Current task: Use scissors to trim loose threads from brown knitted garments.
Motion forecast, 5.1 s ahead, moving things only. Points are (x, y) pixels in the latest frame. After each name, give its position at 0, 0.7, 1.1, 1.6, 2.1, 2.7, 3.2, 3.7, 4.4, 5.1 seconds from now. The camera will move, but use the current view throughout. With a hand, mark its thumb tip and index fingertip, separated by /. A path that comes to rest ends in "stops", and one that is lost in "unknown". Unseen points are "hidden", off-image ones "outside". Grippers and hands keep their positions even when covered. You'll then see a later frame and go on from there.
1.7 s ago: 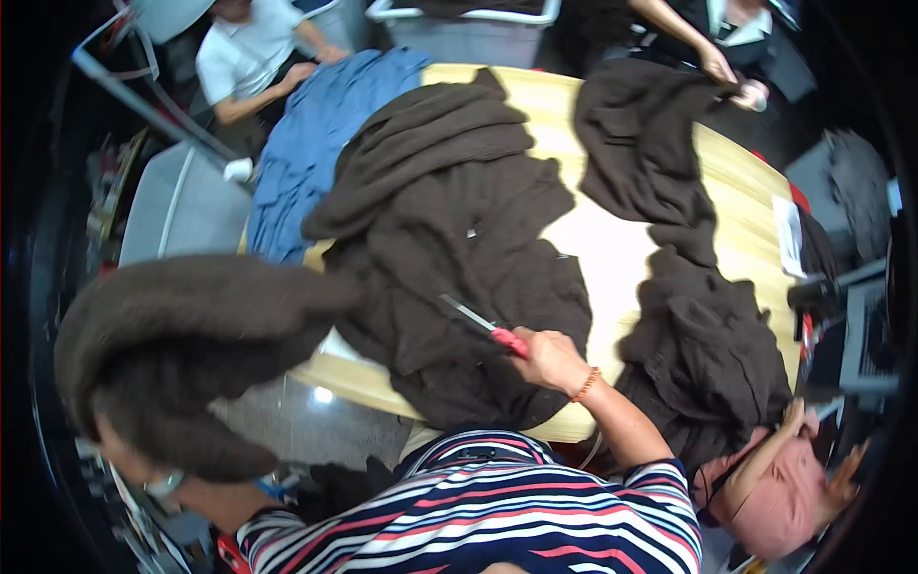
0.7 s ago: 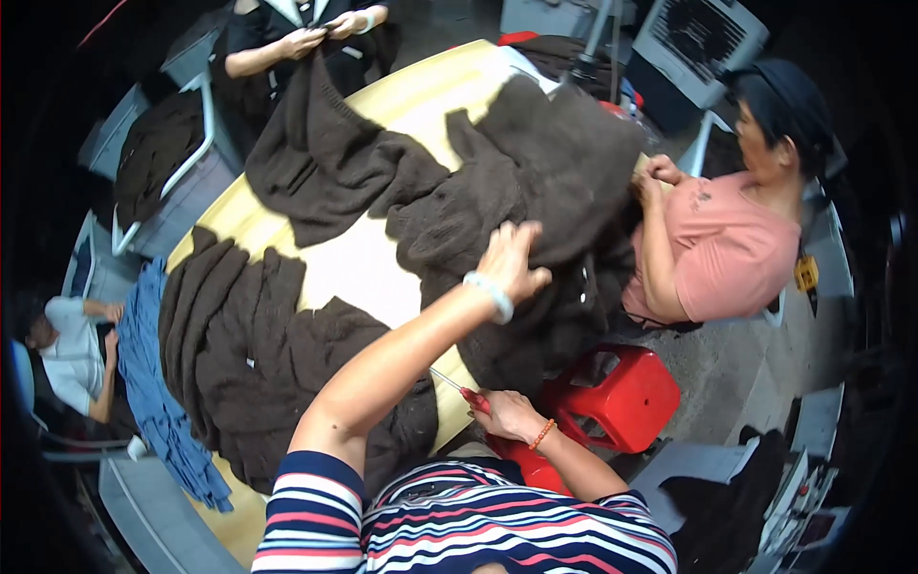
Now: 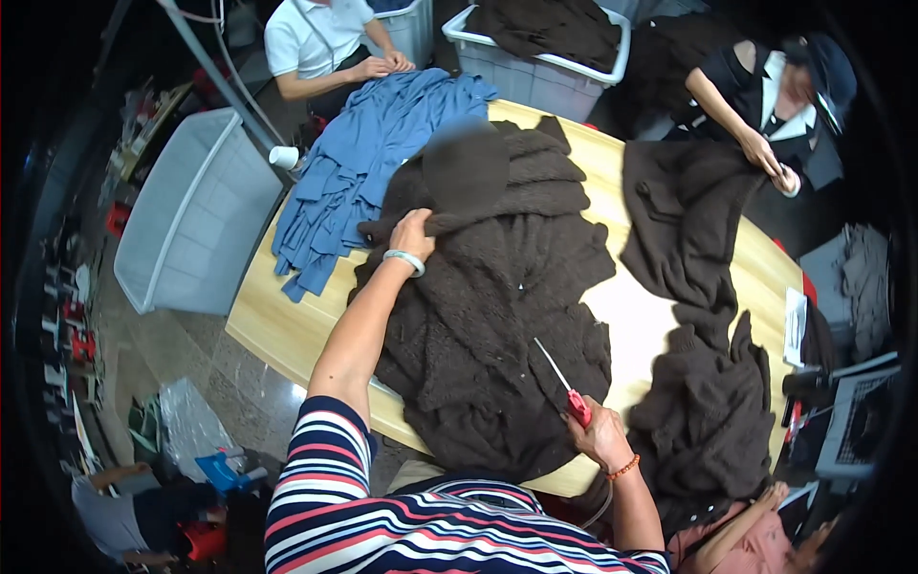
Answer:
red-handled thread trimming tool: (571, 393) (584, 358) (558, 350) (545, 346) (544, 350) (571, 306) (581, 275) (578, 280) (562, 251) (542, 260)
brown knitted cardigan: (480, 175) (491, 235) (499, 240) stops
left hand: (433, 235)/(428, 209) (523, 303)/(513, 267) (508, 280)/(502, 282) (499, 285)/(499, 281) (506, 274)/(509, 268) (546, 211)/(537, 196) (531, 225)/(535, 219) (528, 229)/(534, 224) (525, 204)/(525, 196) (514, 202)/(516, 194)
right hand: (566, 416)/(576, 411) (577, 380)/(585, 375) (561, 371)/(573, 368) (558, 369)/(570, 367) (554, 373)/(566, 367) (569, 332)/(581, 331) (580, 303)/(592, 301) (577, 307)/(589, 305) (563, 277)/(575, 275) (551, 283)/(565, 283)

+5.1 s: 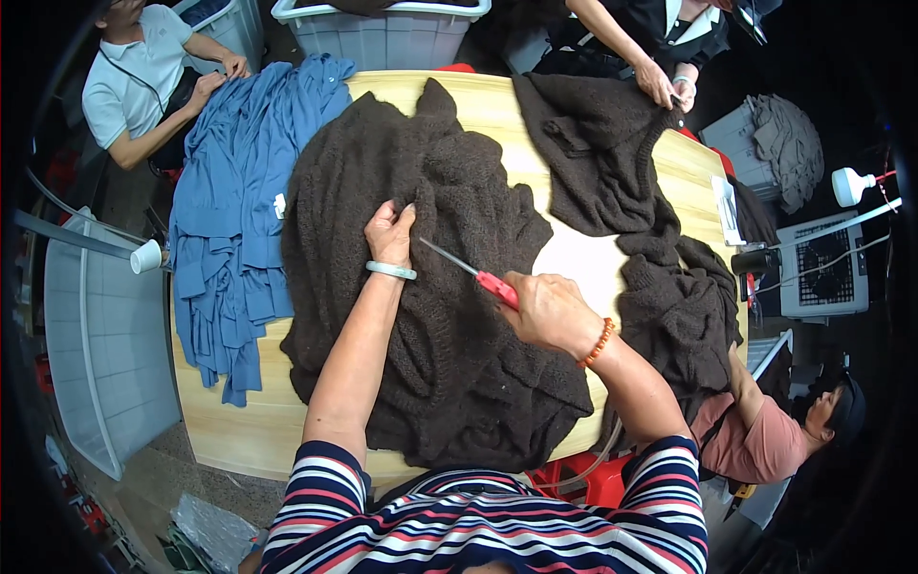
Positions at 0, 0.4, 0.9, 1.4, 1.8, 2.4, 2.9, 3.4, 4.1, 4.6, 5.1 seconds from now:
red-handled thread trimming tool: (480, 277) (504, 314) (516, 316) (523, 276) (508, 289) (549, 341) (534, 343) (573, 351) (498, 324) (511, 371) (507, 326)
brown knitted cardigan: (404, 247) (404, 251) (406, 253) (412, 247) (408, 250) (391, 253) (396, 256) (426, 281) (415, 259) stops
left hand: (411, 204)/(410, 193) (420, 239)/(423, 234) (406, 198)/(422, 190) (444, 217)/(442, 210) (434, 220)/(431, 216) (386, 293)/(373, 282) (314, 336)/(308, 335) (486, 352)/(489, 326) (441, 306)/(429, 261) (441, 304)/(436, 265) (403, 230)/(382, 210)
right hand: (503, 302)/(516, 293) (527, 339)/(535, 326) (528, 344)/(536, 328) (536, 308)/(546, 296) (524, 318)/(537, 307) (549, 369)/(553, 355) (540, 371)/(542, 355) (576, 376)/(582, 365) (513, 349)/(528, 342) (526, 387)/(541, 378) (519, 350)/(531, 340)

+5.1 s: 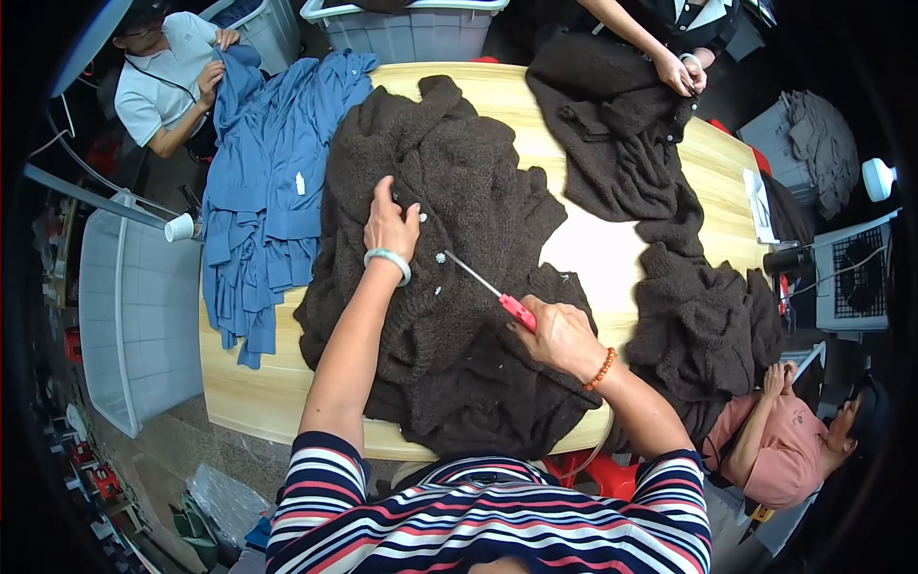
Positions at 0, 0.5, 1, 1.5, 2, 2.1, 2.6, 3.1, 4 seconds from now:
red-handled thread trimming tool: (503, 298) (480, 276) (521, 336) (508, 301) (517, 308) (502, 277) (544, 363) (521, 372) (781, 324)
brown knitted cardigan: (425, 230) (424, 226) (424, 227) (422, 225) (421, 227) (421, 228) (424, 233) (420, 238) (722, 319)
left hand: (411, 205)/(392, 186) (420, 227)/(412, 204) (447, 276)/(442, 248) (439, 245)/(432, 221) (453, 313)/(460, 286) (455, 312)/(461, 286) (441, 321)/(439, 286) (381, 315)/(375, 277) (697, 448)/(722, 431)
right hand: (515, 324)/(528, 314) (502, 300)/(517, 296) (536, 360)/(546, 349) (529, 327)/(541, 318) (532, 334)/(543, 326) (519, 303)/(533, 299) (556, 388)/(566, 375) (534, 395)/(543, 380) (759, 328)/(756, 337)

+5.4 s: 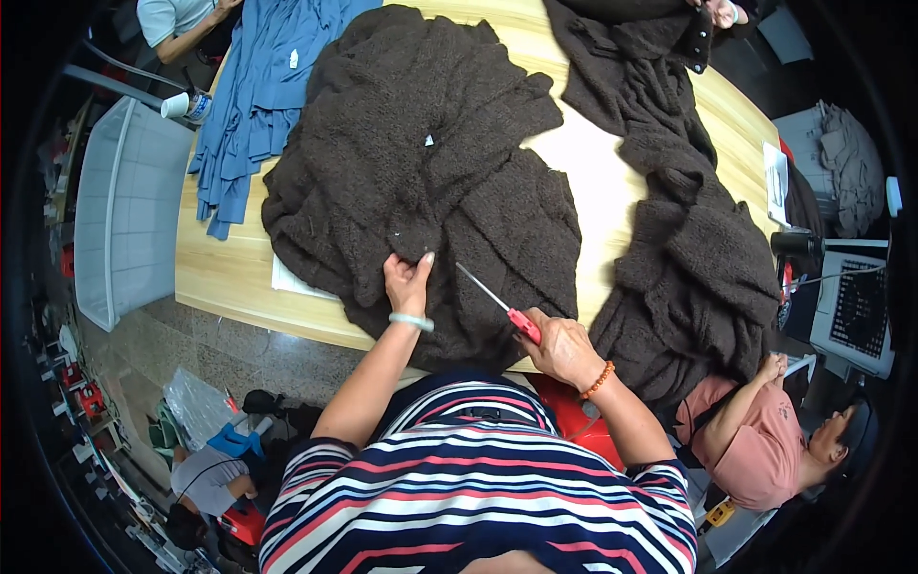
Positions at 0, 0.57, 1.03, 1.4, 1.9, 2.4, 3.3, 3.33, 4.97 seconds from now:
red-handled thread trimming tool: (512, 313) (455, 272) (510, 321) (512, 314) (512, 316) (508, 337) (506, 308) (505, 309) (567, 232)
brown knitted cardigan: (416, 179) (416, 175) (415, 175) (416, 177) (413, 179) (417, 178) (406, 182) (404, 183) (438, 133)
left hand: (427, 256)/(408, 249) (427, 254)/(427, 253) (429, 249)/(432, 258) (414, 239)/(420, 232) (415, 243)/(407, 223) (423, 258)/(421, 244) (412, 244)/(412, 231) (412, 244)/(410, 228) (526, 203)/(526, 155)
right hand: (520, 338)/(526, 322) (472, 296)/(484, 286) (521, 346)/(531, 333) (522, 340)/(533, 329) (524, 341)/(535, 331) (521, 363)/(531, 350) (518, 338)/(531, 325) (518, 338)/(531, 325) (561, 264)/(570, 250)

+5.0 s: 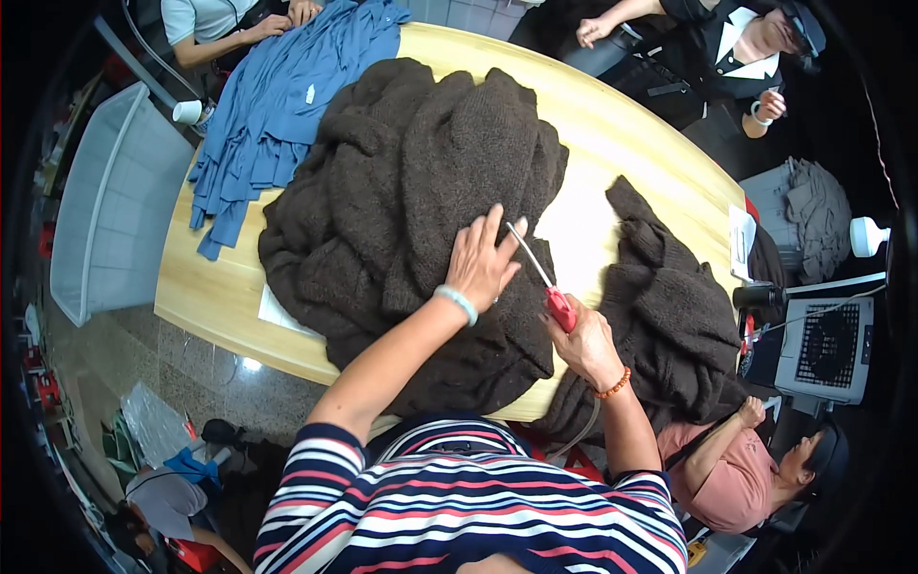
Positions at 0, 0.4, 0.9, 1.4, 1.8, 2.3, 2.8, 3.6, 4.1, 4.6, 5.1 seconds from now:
red-handled thread trimming tool: (552, 291) (535, 329) (552, 313) (536, 329) (557, 298) (526, 358) (529, 307) (549, 317) (531, 292) (559, 306) (496, 320)
left hand: (517, 263)/(523, 221) (461, 229)/(460, 221) (488, 280)/(498, 249) (489, 283)/(497, 238) (461, 329)/(472, 282) (459, 320)/(467, 281) (465, 221)/(466, 218) (338, 189)/(335, 186) (447, 246)/(437, 221) (467, 227)/(466, 226) (445, 241)/(434, 247)
right hand: (545, 319)/(553, 308) (543, 354)/(555, 342) (553, 339)/(564, 331) (546, 356)/(558, 345) (561, 325)/(572, 320) (536, 386)/(548, 374) (541, 334)/(551, 332) (552, 345)/(561, 337) (535, 320)/(547, 314) (557, 332)/(569, 330) (508, 347)/(519, 345)

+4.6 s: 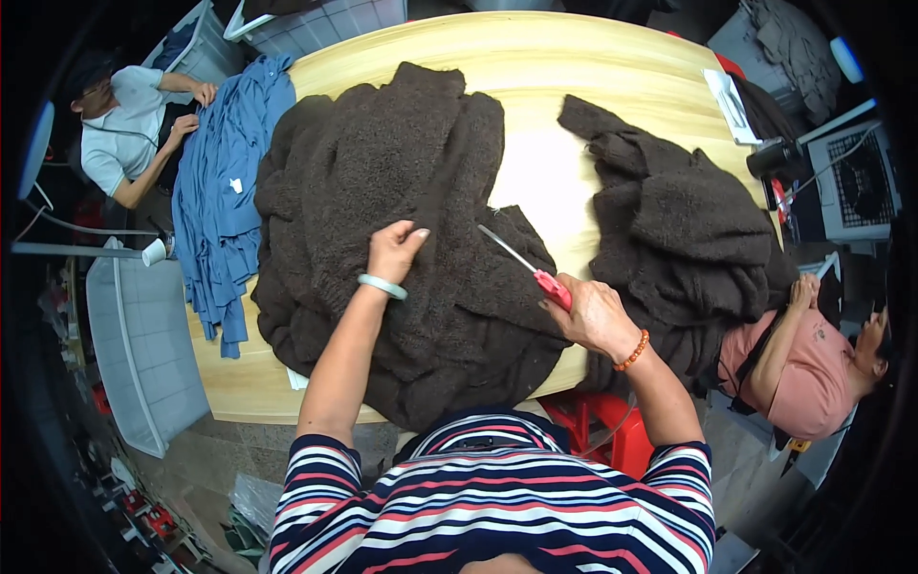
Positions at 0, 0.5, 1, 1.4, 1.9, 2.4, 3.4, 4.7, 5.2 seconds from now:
red-handled thread trimming tool: (539, 276) (479, 316) (479, 343) (489, 316) (498, 343) (504, 303) (489, 318) (487, 352) (488, 367)
brown knitted cardigan: (399, 201) (402, 201) (396, 201) (394, 211) (396, 211) (404, 202) (395, 211) (391, 218) (398, 211)
left hand: (424, 232)/(424, 231) (414, 252)/(407, 262) (398, 288)/(388, 278) (401, 296)/(404, 288) (415, 304)/(397, 311) (417, 264)/(400, 274) (406, 295)/(403, 293) (410, 334)/(402, 338) (407, 321)/(404, 310)
right hand: (547, 304)/(561, 295) (500, 339)/(513, 331) (498, 368)/(507, 353) (509, 341)/(519, 329) (517, 364)/(524, 349) (523, 323)/(536, 319) (510, 340)/(518, 326) (513, 372)/(520, 359) (515, 382)/(522, 370)

